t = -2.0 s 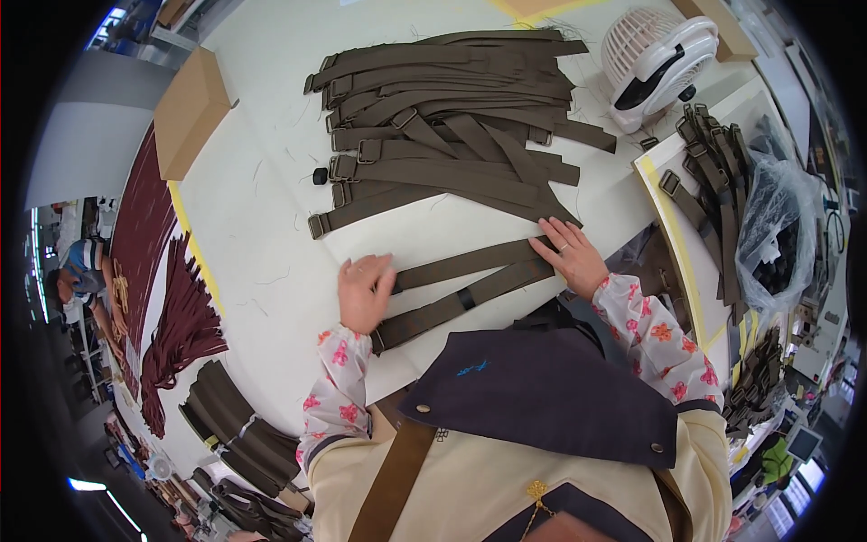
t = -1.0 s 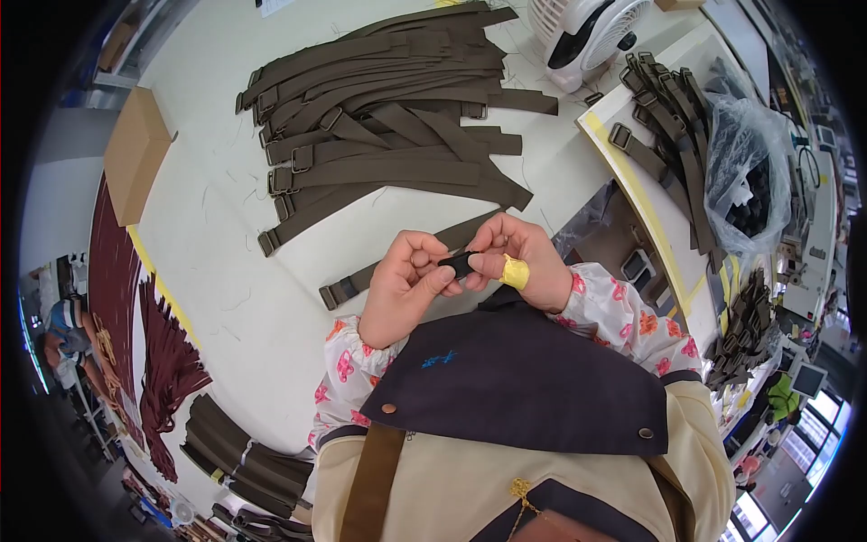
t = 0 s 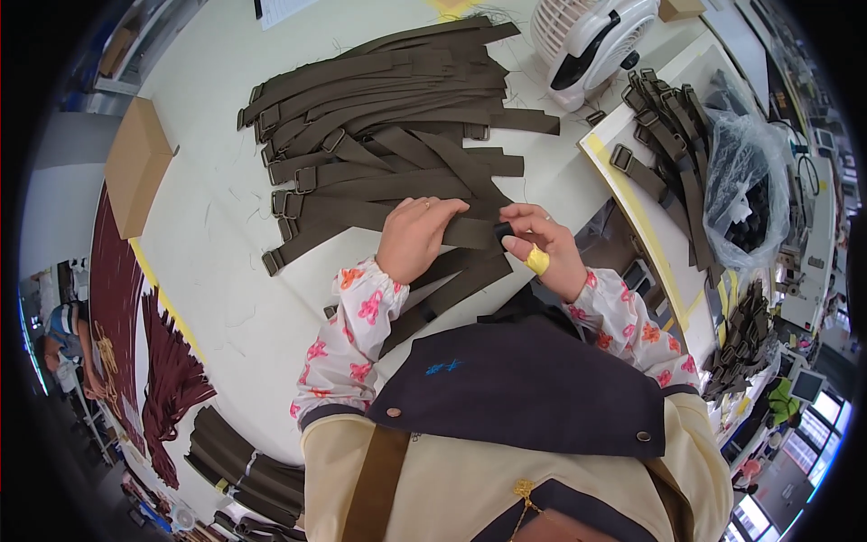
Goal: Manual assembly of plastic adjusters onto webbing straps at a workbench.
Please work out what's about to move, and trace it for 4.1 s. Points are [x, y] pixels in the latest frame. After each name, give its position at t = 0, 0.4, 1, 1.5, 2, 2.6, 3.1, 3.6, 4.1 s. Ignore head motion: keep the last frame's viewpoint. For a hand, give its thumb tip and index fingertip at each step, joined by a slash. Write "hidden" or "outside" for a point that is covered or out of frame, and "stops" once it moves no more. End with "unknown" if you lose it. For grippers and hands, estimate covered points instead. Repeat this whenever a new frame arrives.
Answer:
black keeper loop: [504, 232] [494, 251] [506, 271] [414, 277] [362, 280] [367, 283] stops
olive webbing strap with buckle: [379, 215] [407, 260] [419, 281] [421, 292] [430, 264] stops
black keeper loop: hidden hidden hidden hidden hidden [734, 221] [643, 268] [529, 294] [512, 280]
left hand: [451, 213]/[460, 207] [465, 275]/[470, 252] [463, 288]/[468, 281] [445, 301]/[432, 287] [362, 304]/[368, 282] [416, 291]/[420, 276] [498, 282]/[510, 269] [527, 311]/[525, 291] [495, 265]/[496, 284]
right hand: [507, 245]/[507, 237] [505, 247]/[495, 249] [516, 260]/[515, 269] [484, 291]/[486, 288] [527, 262]/[525, 237] [730, 215]/[734, 217] [651, 286]/[657, 254] [547, 311]/[530, 276] [523, 283]/[506, 268]

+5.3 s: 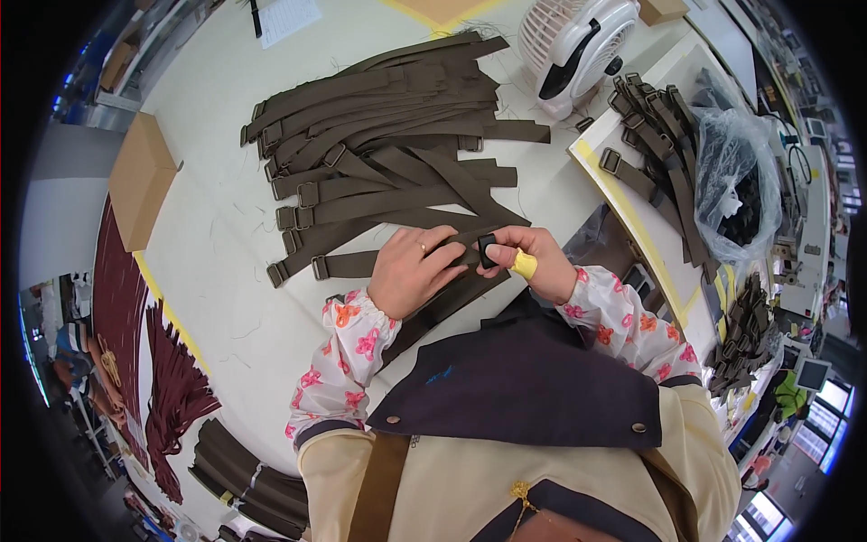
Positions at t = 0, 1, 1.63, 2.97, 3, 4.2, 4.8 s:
black keeper loop: [488, 251] [499, 287] hidden hidden hidden hidden hidden
olive webbing strap with buckle: [400, 260] [406, 295] [410, 291] [421, 286] stops
black keeper loop: hidden hidden hidden [652, 213] [621, 224] [505, 250] [461, 229]
olive webbing strap with buckle: [393, 203] [393, 203] [393, 203] [393, 203] [393, 203] [391, 221] [398, 267]
left hand: [458, 264]/[459, 245] [456, 315]/[464, 309] [452, 293]/[444, 284] [494, 264]/[501, 249] [511, 263]/[518, 248] [427, 214]/[428, 199] [428, 251]/[431, 236]
right hand: [488, 247]/[479, 246] [497, 278]/[492, 287] [478, 289]/[470, 283] [669, 214]/[685, 197] [636, 232]/[648, 212] [507, 259]/[500, 238] [469, 233]/[466, 224]

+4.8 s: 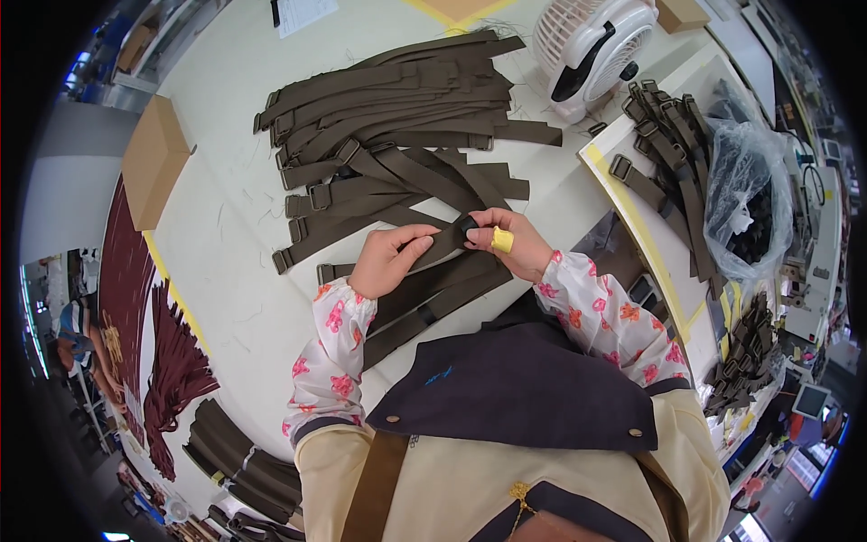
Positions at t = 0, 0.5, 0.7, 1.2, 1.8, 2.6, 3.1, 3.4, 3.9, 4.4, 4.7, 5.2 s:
black keeper loop: [465, 228] [486, 232] [496, 233] [483, 256] [471, 255] hidden hidden hidden hidden hidden hidden [367, 312]
olive webbing strap with buckle: [400, 262] [400, 271] [406, 270] [406, 285] [411, 286] [422, 271] stops
clear plastic bag of black loops: [749, 203] [749, 203] [749, 203] [749, 203] [749, 203] [749, 203] [745, 207] [748, 201] [755, 193] [737, 186] stops
handful of black keeper loops: hidden hidden hidden hidden hidden hidden hidden hidden hidden hidden [774, 188] [625, 161]
left hand: [431, 247]/[434, 232] [464, 261]/[463, 250] [459, 263]/[461, 252] [462, 269]/[463, 263] [476, 275]/[471, 273] [379, 312]/[377, 290] [401, 283]/[396, 260] [405, 275]/[399, 252] [394, 271]/[386, 250] unknown
right hand: [472, 231]/[470, 223] [494, 229]/[492, 223] [502, 231]/[499, 228] [490, 250]/[493, 254] [481, 246]/[480, 249] [525, 248]/[517, 227] [701, 234]/[721, 217] [694, 173]/[700, 172] [687, 133]/[691, 143] [734, 172]/[742, 182] [756, 182]/[766, 176] [524, 287]/[527, 270]

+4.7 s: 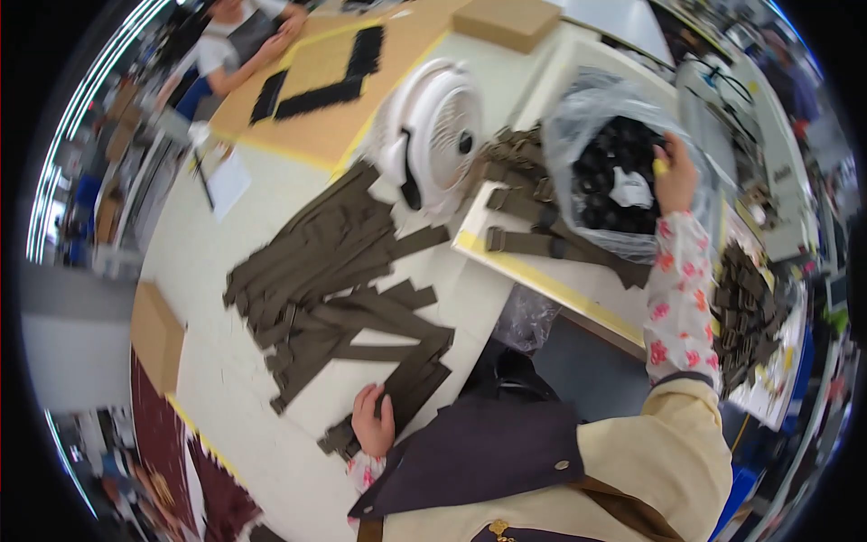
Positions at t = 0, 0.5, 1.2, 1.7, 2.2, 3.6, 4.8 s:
handful of black keeper loops: [662, 146] [481, 238] [291, 343] stops
olive webbing strap with buckle: hidden hidden hidden [370, 386] [368, 397] [363, 413] [374, 398]
left hand: [386, 397]/[380, 386] [432, 382]/[430, 372] [337, 337]/[324, 325] [365, 393]/[353, 372] [392, 372]/[386, 358] [401, 389]/[396, 386] [357, 417]/[350, 401]
right hand: [650, 150]/[657, 135] [444, 383]/[437, 370] [438, 384]/[440, 365] [439, 387]/[436, 376] [437, 373]/[435, 362] [414, 365]/[421, 367] [597, 197]/[601, 195]

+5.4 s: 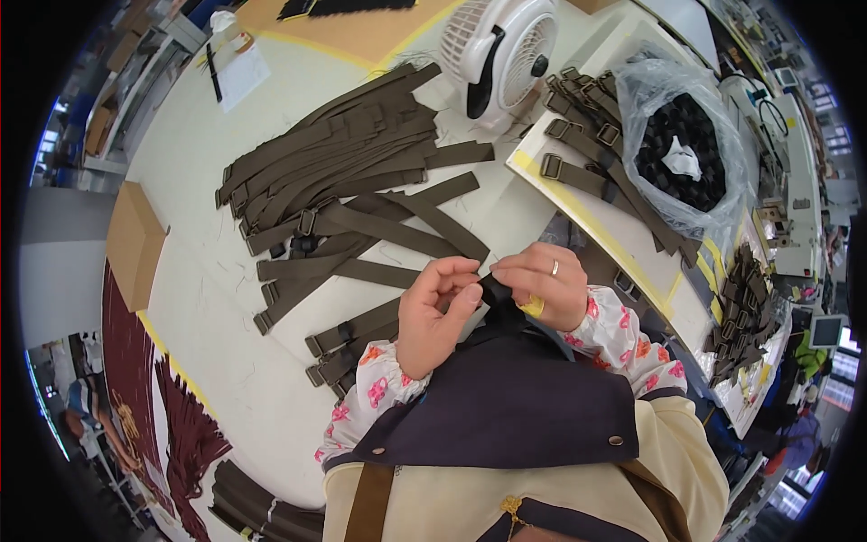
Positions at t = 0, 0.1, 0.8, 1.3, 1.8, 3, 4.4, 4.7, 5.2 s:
black keeper loop: [493, 287] [479, 293] [446, 299] [455, 293] [434, 275] [453, 259] [336, 325] [344, 334] [344, 334]
olive webbing strap with buckle: [355, 270] [355, 270] [355, 270] [350, 267] [364, 324] [384, 314] [409, 293] [410, 297] [384, 311]
left hand: [473, 289]/[471, 263] [469, 300]/[470, 277] [447, 305]/[447, 288] [358, 252]/[353, 241] [379, 325]/[377, 320] [431, 295]/[425, 281] [327, 335]/[323, 325] [323, 349]/[314, 330] [332, 367]/[334, 359]
right hand: [510, 281]/[505, 266] [501, 290]/[490, 282] [464, 312]/[466, 298] [464, 300]/[459, 296] [447, 271]/[437, 274] [460, 257]/[453, 259] [490, 261]/[479, 251] [494, 250]/[489, 252] [549, 226]/[547, 211]

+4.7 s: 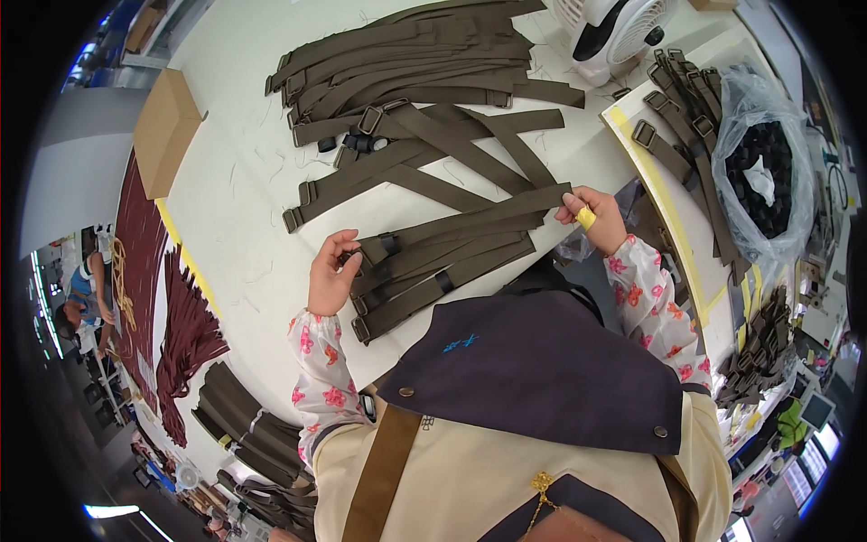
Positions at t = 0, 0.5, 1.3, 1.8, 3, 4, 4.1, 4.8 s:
olive webbing strap with buckle: [461, 222] [429, 230] [429, 230] [429, 230] [429, 230] [429, 230] [429, 230] hidden
black keeper loop: hidden hidden [610, 200] [553, 238] [583, 181] [579, 231] [570, 230] hidden
olive webbing strap with buckle: [454, 145] [454, 145] [454, 145] [454, 145] [472, 213] [471, 219] [468, 219] [450, 240]
left hand: [356, 255]/[351, 233] [360, 277]/[365, 268] [584, 223]/[588, 202] [537, 249]/[534, 239] [484, 213]/[488, 205] [549, 248]/[551, 240] [548, 248]/[550, 239] [382, 253]/[382, 237]
right hand: [566, 198]/[559, 199] [633, 193]/[635, 177] [607, 224]/[617, 215] [560, 241]/[561, 222] [584, 196]/[585, 184] [584, 234]/[580, 243] [577, 233]/[575, 243] [546, 243]/[551, 234]

